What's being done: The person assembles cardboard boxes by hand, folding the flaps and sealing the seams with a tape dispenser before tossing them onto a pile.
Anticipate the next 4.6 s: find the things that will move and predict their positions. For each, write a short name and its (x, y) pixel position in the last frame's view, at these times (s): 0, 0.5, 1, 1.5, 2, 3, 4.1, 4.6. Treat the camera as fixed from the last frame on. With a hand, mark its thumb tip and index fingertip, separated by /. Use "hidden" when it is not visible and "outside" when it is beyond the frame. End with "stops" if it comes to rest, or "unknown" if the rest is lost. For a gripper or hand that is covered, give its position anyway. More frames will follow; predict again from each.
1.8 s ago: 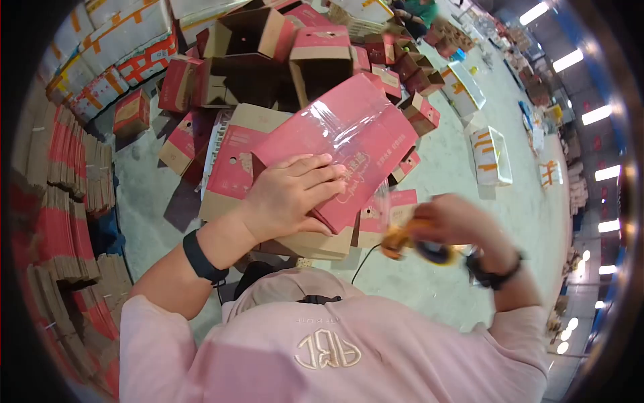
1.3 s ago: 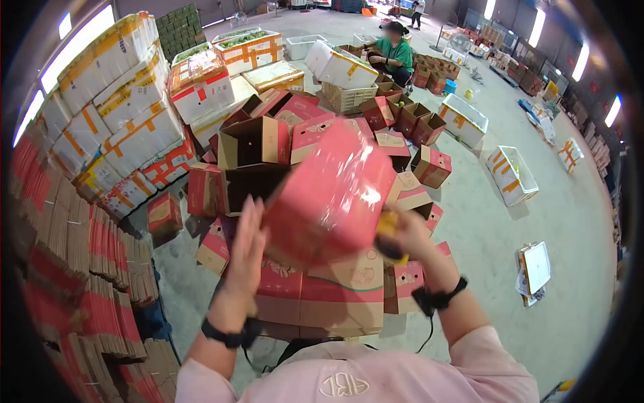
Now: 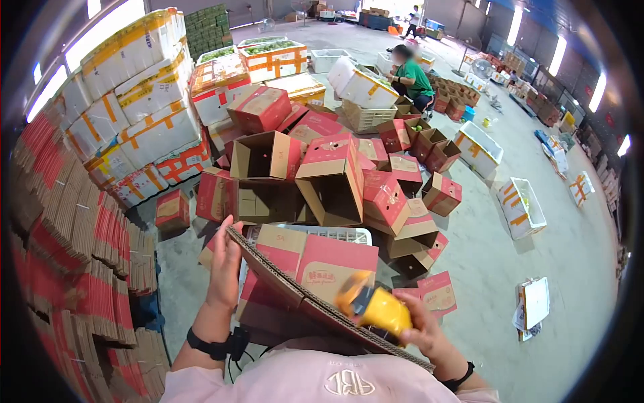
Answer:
yellow tape dispenser: (376, 305) (413, 221) (418, 234) (381, 178) (353, 241) (378, 251) (374, 278) (260, 212)
red and brown cardboard box: (317, 307) (331, 280) (344, 277) (325, 286) (305, 284) (317, 297) (342, 286) (343, 285)
left hand: (239, 243)/(231, 219) (252, 263)/(251, 217) (342, 301)/(361, 282) (338, 321)/(365, 296) (271, 282)/(260, 256) (296, 278)/(287, 252) (335, 332)/(343, 293) (340, 323)/(344, 288)
right hand: (395, 334)/(399, 293) (407, 250)/(422, 222) (424, 247)/(426, 235) (404, 192)/(406, 167) (372, 244)/(366, 221) (397, 272)/(396, 227) (379, 298)/(399, 261) (234, 211)/(248, 201)

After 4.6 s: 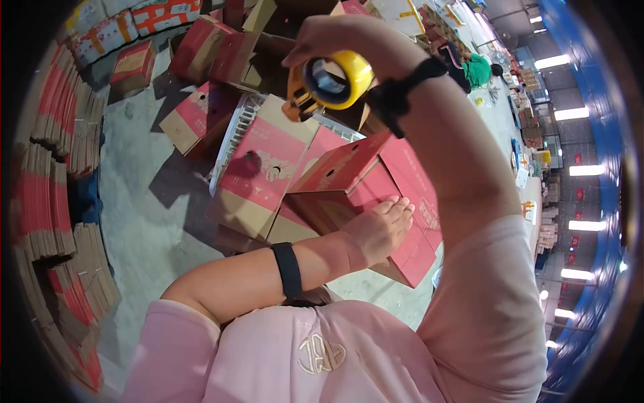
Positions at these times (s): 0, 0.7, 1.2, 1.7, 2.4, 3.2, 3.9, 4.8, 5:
yellow tape dispenser: (327, 84) (469, 276) (441, 215) (425, 88) (411, 242) (397, 194) (417, 239) (471, 173) (464, 208)
red and brown cardboard box: (370, 201) (414, 223) (408, 194) (396, 197) (438, 204) (431, 170) stops
red and brown cardboard box: (267, 171) (267, 171) (267, 171) (267, 171) (267, 171) (316, 191) (335, 211) (412, 198) (402, 213)
left hand: (388, 252)/(409, 216) (391, 256)/(410, 230) (374, 218)/(374, 176) (400, 261)/(417, 246) (402, 254)/(425, 235) (265, 173)/(259, 144) (285, 132)/(292, 98) (411, 205)/(431, 188) (397, 241)/(410, 223)
right hand: (291, 68)/(309, 62) (471, 287)/(474, 262) (431, 223)/(438, 208) (420, 55)/(413, 57) (410, 248)/(413, 235) (400, 207)/(396, 201) (418, 254)/(420, 240) (469, 184)/(473, 177) (473, 216)/(468, 205)

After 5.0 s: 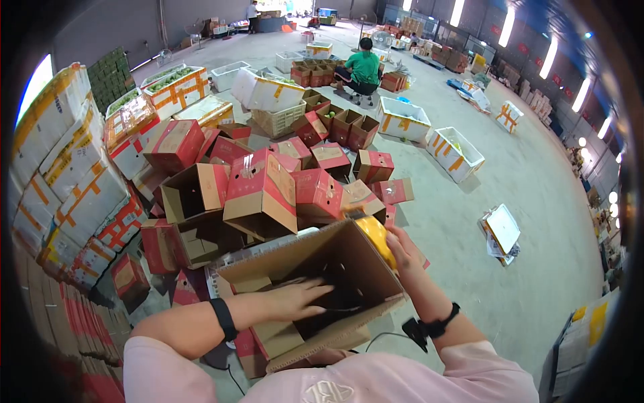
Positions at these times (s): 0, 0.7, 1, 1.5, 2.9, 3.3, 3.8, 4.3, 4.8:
yellow tape dispenser: (373, 237) (301, 261) (311, 243) (312, 236) (212, 262) (390, 285) (356, 248) (241, 240) (394, 312)
red and brown cardboard box: (312, 292) (306, 309) (304, 302) (301, 288) (297, 292) (297, 282) (284, 268) (316, 291) (317, 272)
left hand: (324, 314)/(331, 291) (278, 361)/(299, 352) (239, 296)/(231, 278) (279, 284)/(261, 257) (309, 327)/(293, 294) (305, 325)/(289, 303) (251, 325)/(229, 301) (334, 343)/(331, 322) (334, 341)/(326, 313)
right hand: (383, 238)/(382, 227) (314, 261)/(296, 238) (328, 242)/(318, 220) (331, 238)/(325, 219) (191, 274)/(196, 254) (402, 292)/(385, 271) (341, 249)/(338, 234) (219, 241)/(224, 227) (386, 308)/(389, 293)

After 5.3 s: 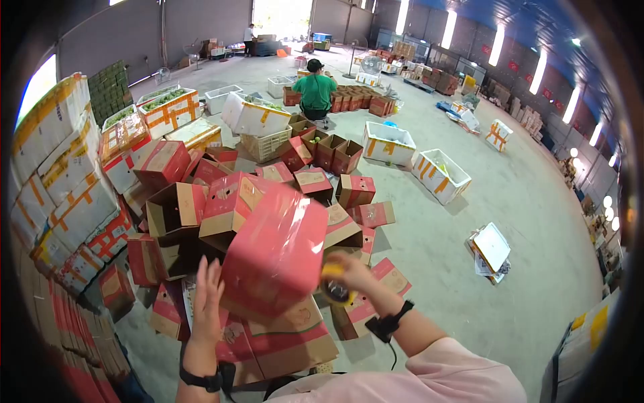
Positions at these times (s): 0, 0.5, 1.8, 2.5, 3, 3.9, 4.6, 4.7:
yellow tape dispenser: (335, 283) (319, 305) (298, 247) (320, 258) (254, 274) (265, 252) (276, 269) (267, 270)
red and brown cardboard box: (274, 252) (313, 182) (313, 182) (313, 182) (313, 182) (313, 182) hidden hidden
red and brown cardboard box: (277, 343) (256, 323) (239, 301) (251, 305) (252, 320) (258, 310) (243, 303) (232, 306)
left hand: (207, 286)/(205, 264) (217, 343)/(196, 329) (170, 302)/(162, 269) (304, 309)/(315, 274) (213, 358)/(237, 359) (225, 300)/(213, 279) (209, 284)/(198, 269) (210, 288)/(194, 269)
right hand: (324, 277)/(328, 258) (324, 309)/(322, 308) (299, 272)/(310, 239) (330, 245)/(331, 242) (262, 274)/(250, 255) (272, 248)/(270, 234) (294, 292)/(292, 254) (288, 291)/(284, 255)

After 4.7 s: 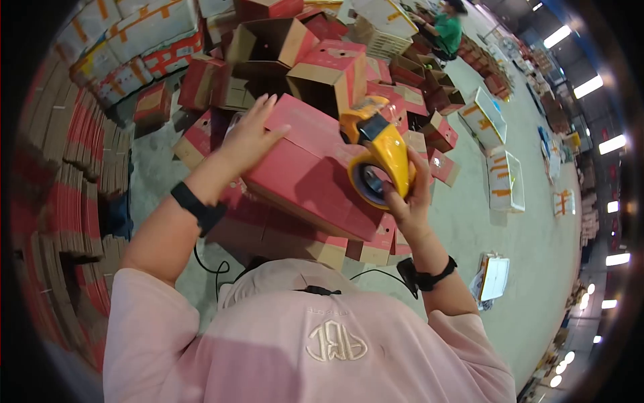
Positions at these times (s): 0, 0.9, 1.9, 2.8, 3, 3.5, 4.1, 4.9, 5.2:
yellow tape dispenser: (377, 153) (249, 115) (391, 188) (391, 132) (403, 249) (418, 206) (363, 215) (363, 204) (418, 134)
red and brown cardboard box: (310, 169) (289, 177) (311, 154) (330, 189) (351, 173) (404, 136) (437, 142) stops
red and brown cardboard box: (277, 232) (277, 232) (277, 232) (277, 232) (277, 232) (277, 232) (290, 196) (308, 180) (342, 161)
left hand: (289, 135)/(280, 104) (312, 204)/(319, 166) (260, 164)/(245, 130) (336, 237)/(349, 212) (331, 237)/(344, 203) (355, 141)/(345, 110) (238, 173)/(233, 161) (249, 117)/(226, 88) (243, 144)/(244, 94)
right hand: (384, 189)/(407, 149) (216, 119)/(231, 104) (382, 188)/(386, 170) (361, 129)/(372, 121) (396, 242)/(406, 231) (420, 190)/(420, 178) (367, 226)/(364, 222) (380, 233)/(383, 192) (410, 160)/(433, 140)

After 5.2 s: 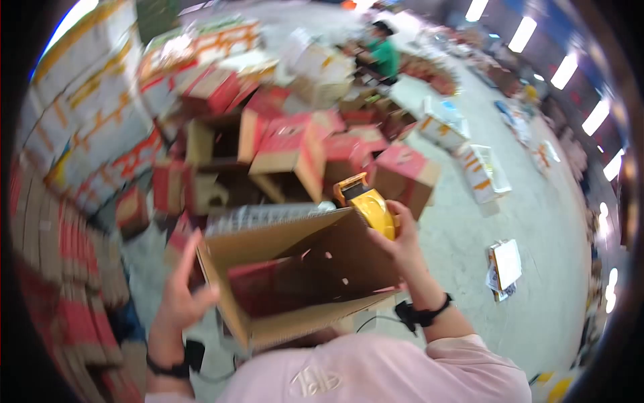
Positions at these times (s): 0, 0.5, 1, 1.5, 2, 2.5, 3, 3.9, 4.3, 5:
yellow tape dispenser: (367, 207) (359, 224) (335, 144) (312, 229) (317, 223) (313, 263) (222, 188) (399, 310) (359, 271) (255, 225)
red and brown cardboard box: (300, 274) (295, 284) (283, 286) (277, 277) (278, 259) (281, 282) (211, 287) (284, 290) (271, 276) (220, 298)
left hand: (218, 281)/(203, 234) (307, 313)/(316, 291) (298, 316)/(311, 284) (241, 330)/(242, 297) (231, 237)/(216, 223) (260, 258)/(249, 232) (293, 312)/(283, 270) (293, 314)/(283, 288) (232, 280)/(215, 254) (293, 321)/(293, 300)
right hand: (367, 235)/(385, 204) (370, 231)/(372, 220) (353, 169)/(350, 139) (327, 228)/(316, 210) (334, 217)/(328, 203) (332, 293)/(337, 252) (205, 177)/(217, 164) (402, 316)/(395, 293) (349, 275)/(349, 255) (225, 216)/(231, 205)

